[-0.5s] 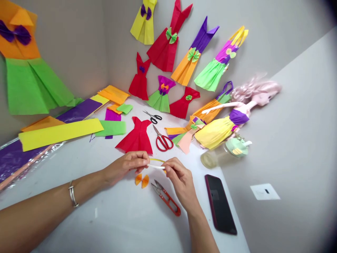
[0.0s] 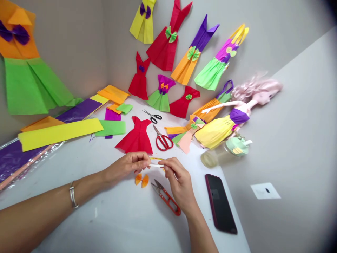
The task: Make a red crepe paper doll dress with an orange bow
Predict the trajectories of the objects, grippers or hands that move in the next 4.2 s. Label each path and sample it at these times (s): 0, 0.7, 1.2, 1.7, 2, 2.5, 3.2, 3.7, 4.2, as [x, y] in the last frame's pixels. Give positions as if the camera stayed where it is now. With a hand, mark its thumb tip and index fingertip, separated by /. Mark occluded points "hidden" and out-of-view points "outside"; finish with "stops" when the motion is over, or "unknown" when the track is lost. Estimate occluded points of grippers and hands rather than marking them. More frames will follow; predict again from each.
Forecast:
left hand: [152, 163]/[147, 169] [148, 153]/[147, 159] [150, 159]/[152, 164] [152, 170]/[153, 172] [152, 167]/[155, 172] [151, 165]/[153, 173] [153, 167]/[154, 174] [153, 168]/[154, 176] [149, 162]/[149, 161]
right hand: [167, 167]/[158, 164] [171, 165]/[164, 169] [162, 167]/[161, 171] [156, 172]/[156, 177] [158, 171]/[159, 177] [158, 170]/[158, 176] [159, 172]/[159, 178] [156, 173]/[160, 181] [159, 168]/[156, 173]

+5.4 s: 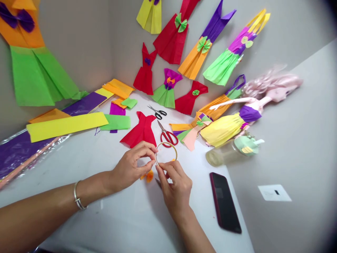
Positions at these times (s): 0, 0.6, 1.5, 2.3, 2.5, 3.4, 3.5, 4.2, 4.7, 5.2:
thin roll of double-sided tape: [166, 155] [163, 155] [165, 166] [162, 162] [166, 161] [166, 156] [167, 157] [187, 165] stops
orange-red thread snips: [159, 183] [159, 183] [169, 189] [164, 185] [163, 178] [174, 183] [199, 176] [183, 187] [193, 192] [193, 192]
small white piece of tape: hidden hidden hidden hidden hidden hidden hidden hidden [158, 168] [149, 170]
left hand: [154, 160]/[154, 162] [155, 157]/[153, 158] [157, 153]/[159, 155] [156, 152]/[154, 156] [155, 155]/[152, 159] [154, 155]/[153, 158] [155, 156]/[153, 158] [158, 160]/[156, 162] [150, 166]/[157, 168] [144, 159]/[145, 162]
right hand: [160, 168]/[157, 166] [170, 162]/[167, 168] [177, 197]/[172, 192] [166, 170]/[150, 177] [170, 160]/[150, 169] [175, 171]/[161, 175] [180, 170]/[180, 163] [181, 174]/[177, 171] [160, 165]/[161, 162] [153, 169]/[156, 165]

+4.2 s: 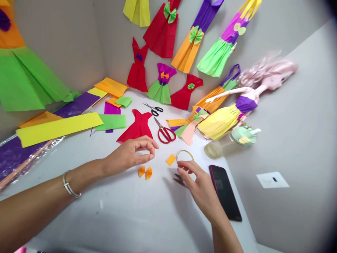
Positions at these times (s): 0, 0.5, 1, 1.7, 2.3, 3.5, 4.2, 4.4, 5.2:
orange-red thread snips: [182, 181] [192, 185] stops
orange crepe paper bow: [145, 172] [145, 172] [145, 172] [145, 172] [142, 171] [151, 162] stops
small white piece of tape: hidden [154, 165] [146, 167] [143, 171] hidden hidden hidden hidden hidden
left hand: [154, 156]/[151, 159] [147, 163]/[153, 165] [141, 157]/[142, 160] [140, 166]/[139, 165] [141, 168]/[138, 167] [151, 164]/[147, 164] [151, 164]/[146, 163] [151, 163]/[146, 163] [150, 163]/[148, 161]
right hand: [178, 168]/[175, 166] [157, 161]/[158, 159] [150, 166]/[153, 161] [148, 171]/[149, 165] [147, 172]/[147, 166] [156, 167]/[156, 157] [155, 167]/[153, 159] stops

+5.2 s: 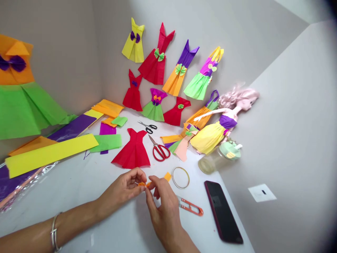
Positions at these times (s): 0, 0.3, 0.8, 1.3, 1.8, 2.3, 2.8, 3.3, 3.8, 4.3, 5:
right hand: [152, 191]/[148, 180] [153, 191]/[147, 179] [152, 190]/[146, 180] [152, 191]/[147, 180] [153, 187]/[157, 171] [149, 186]/[151, 174] [147, 187]/[149, 175] [152, 187]/[151, 175] [152, 183]/[151, 176] [154, 182]/[152, 178] [150, 183]/[152, 187]

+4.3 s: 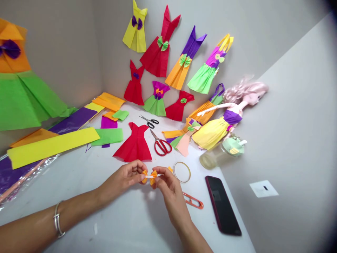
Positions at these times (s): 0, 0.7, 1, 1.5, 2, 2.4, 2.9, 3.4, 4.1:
left hand: [149, 174]/[147, 173] [144, 178]/[146, 181] [144, 179]/[146, 179] [144, 178]/[146, 180] [146, 179]/[147, 173] [148, 179]/[147, 177] [149, 181]/[147, 179] stops
right hand: [156, 176]/[154, 172] [152, 177]/[153, 180] [150, 179]/[151, 183] [149, 180]/[150, 182] [151, 179]/[151, 182] [150, 179]/[151, 182] [150, 180]/[152, 182] [153, 178]/[153, 178] [151, 180]/[152, 182]

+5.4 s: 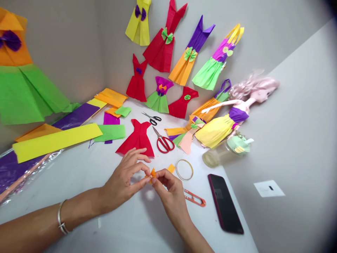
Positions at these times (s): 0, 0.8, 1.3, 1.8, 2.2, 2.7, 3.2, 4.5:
left hand: [149, 177]/[148, 177] [148, 175]/[149, 177] [148, 175]/[147, 178] [151, 177]/[151, 168] [150, 179]/[151, 172] [149, 176]/[147, 171] [150, 178]/[148, 178] [148, 176]/[146, 178]

